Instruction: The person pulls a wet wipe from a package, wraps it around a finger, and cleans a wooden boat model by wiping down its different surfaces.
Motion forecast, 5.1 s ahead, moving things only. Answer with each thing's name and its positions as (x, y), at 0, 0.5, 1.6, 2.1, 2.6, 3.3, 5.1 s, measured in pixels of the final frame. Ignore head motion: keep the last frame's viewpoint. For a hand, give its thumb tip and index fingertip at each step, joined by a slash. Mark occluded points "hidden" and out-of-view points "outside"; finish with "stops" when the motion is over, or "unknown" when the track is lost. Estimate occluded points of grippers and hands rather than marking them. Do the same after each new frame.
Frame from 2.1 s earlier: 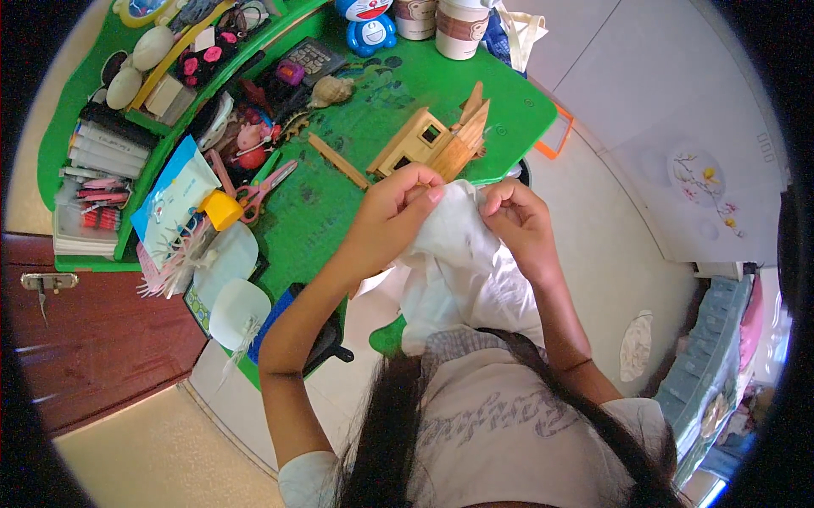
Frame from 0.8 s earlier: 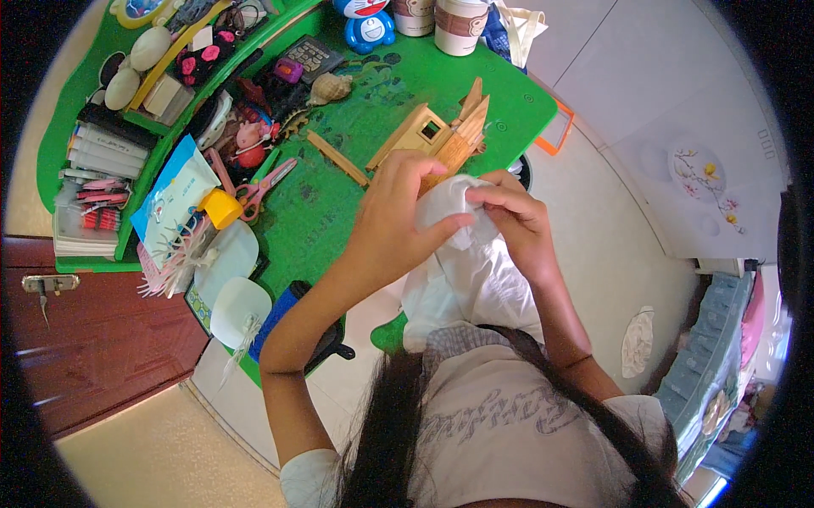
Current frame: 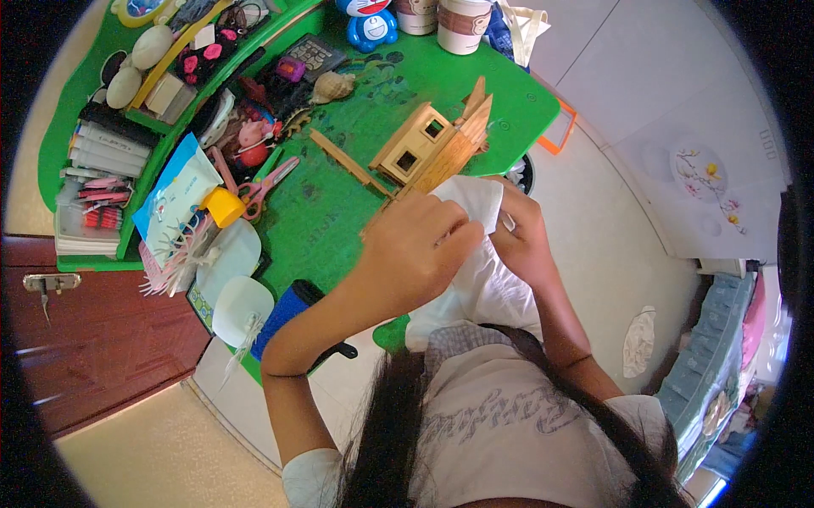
white wet wipe: (471, 203) (476, 224) (474, 256) (468, 218) (537, 215) (496, 180) (499, 186)
left hand: (463, 245)/(469, 233) (469, 219)/(454, 184) (458, 234)/(462, 214) (443, 222)/(463, 156) (436, 202)/(413, 127) (457, 400)/(474, 369) unknown
right hand: (483, 218)/(466, 197) (481, 223)/(468, 214) (481, 270)/(468, 251) (470, 237)/(456, 218) (520, 180)/(503, 170) (484, 190)/(479, 181) (484, 194)/(476, 186)

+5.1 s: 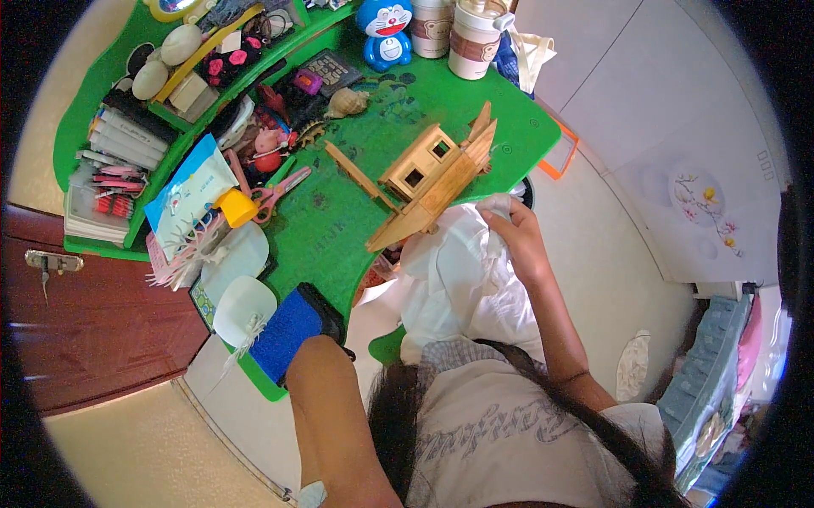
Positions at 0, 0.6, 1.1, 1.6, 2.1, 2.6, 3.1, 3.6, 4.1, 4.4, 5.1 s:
white wet wipe: (496, 206) (502, 198) (500, 185) (479, 172) (479, 174) (455, 208) (464, 199) (480, 183) (466, 212) (483, 190) (476, 195)
right hand: (481, 213)/(473, 206) (485, 209)/(483, 201) (490, 193)/(485, 185) (475, 180)/(471, 180) (472, 183)/(468, 165) (453, 224)/(450, 217) (464, 216)/(458, 209) (476, 199)/(472, 175) (464, 226)/(465, 227) (481, 201)/(474, 181) (474, 208)/(468, 195)

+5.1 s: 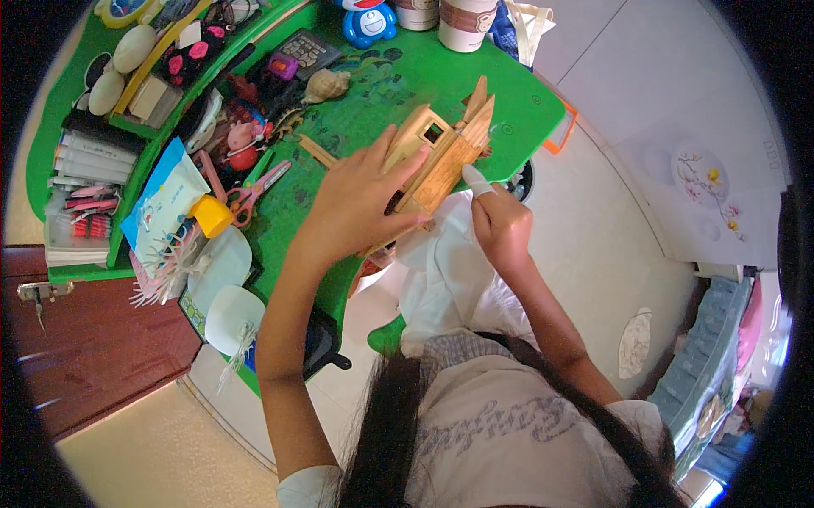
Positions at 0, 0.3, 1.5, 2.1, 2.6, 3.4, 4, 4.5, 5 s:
white wet wipe: (477, 182) (455, 217) (438, 225) (432, 226) (421, 250) (438, 250) (465, 227) (482, 170) (479, 166)
left hand: (423, 223)/(428, 147) (420, 204)/(427, 148) (414, 201)/(431, 158) stops
right hand: (476, 196)/(469, 182) (456, 232)/(457, 232) (433, 244)/(444, 252) (438, 248)/(443, 254) (432, 270)/(430, 263) (441, 257)/(444, 255) (451, 238)/(465, 248) (481, 183)/(473, 159) (467, 174)/(468, 159)

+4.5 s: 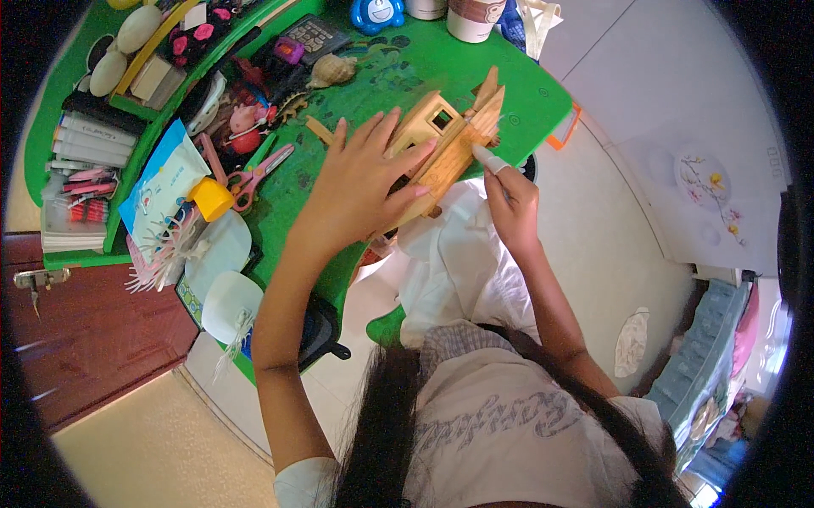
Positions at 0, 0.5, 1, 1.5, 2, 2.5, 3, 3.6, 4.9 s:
white wet wipe: (490, 160) (486, 155) (459, 179) (454, 189) (458, 180) (445, 189) (440, 199) (449, 201) (490, 177)
left hand: (418, 192)/(433, 141) (420, 211)/(438, 145) (424, 211)/(439, 146) (424, 211)/(440, 145) (423, 211)/(440, 144) (423, 211)/(441, 145) (423, 212)/(441, 143) (424, 213)/(441, 144) (438, 206)/(442, 155)
right hand: (488, 173)/(480, 149) (474, 163)/(475, 148) (455, 190)/(451, 174) (452, 201)/(441, 181) (455, 196)/(444, 176) (447, 203)/(435, 183) (442, 209)/(430, 189) (449, 215)/(435, 193) (484, 208)/(474, 167)

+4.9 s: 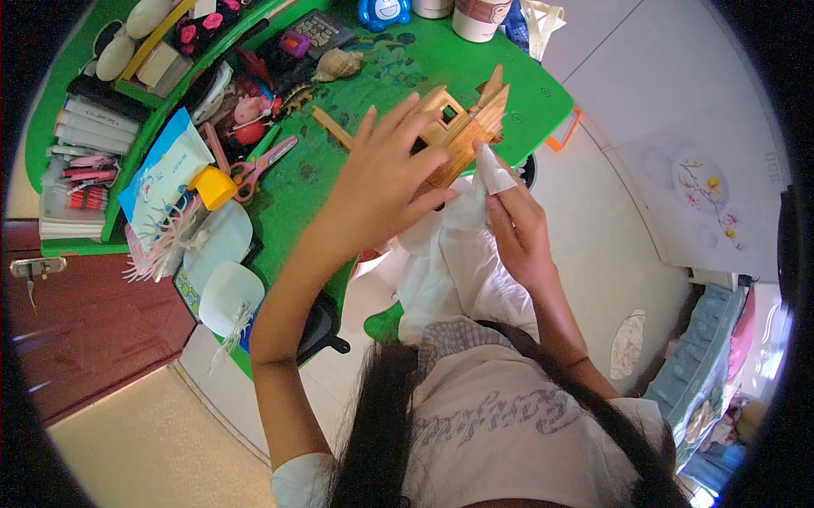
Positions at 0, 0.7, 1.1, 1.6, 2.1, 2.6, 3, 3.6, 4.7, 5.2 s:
white wet wipe: (493, 171) (480, 176) (493, 186) (495, 193) (517, 188) (510, 191) (494, 170) (490, 156) (487, 167) (483, 172)
left hand: (441, 199)/(446, 149) (452, 177)/(446, 169) (467, 201)/(457, 189) (472, 229)/(473, 217) (467, 246)/(469, 240) (416, 155)/(416, 124) (437, 187)/(427, 112) (434, 206)/(442, 130) (433, 205)/(447, 138) (433, 205)/(446, 137)
right hand: (487, 202)/(478, 161) (475, 215)/(482, 181) (482, 187)/(518, 146) (486, 181)/(458, 151) (520, 156)/(507, 144) (497, 174)/(496, 164) (480, 160)/(489, 156) (480, 145)/(487, 143) (475, 155)/(480, 154) (469, 161)/(476, 159)

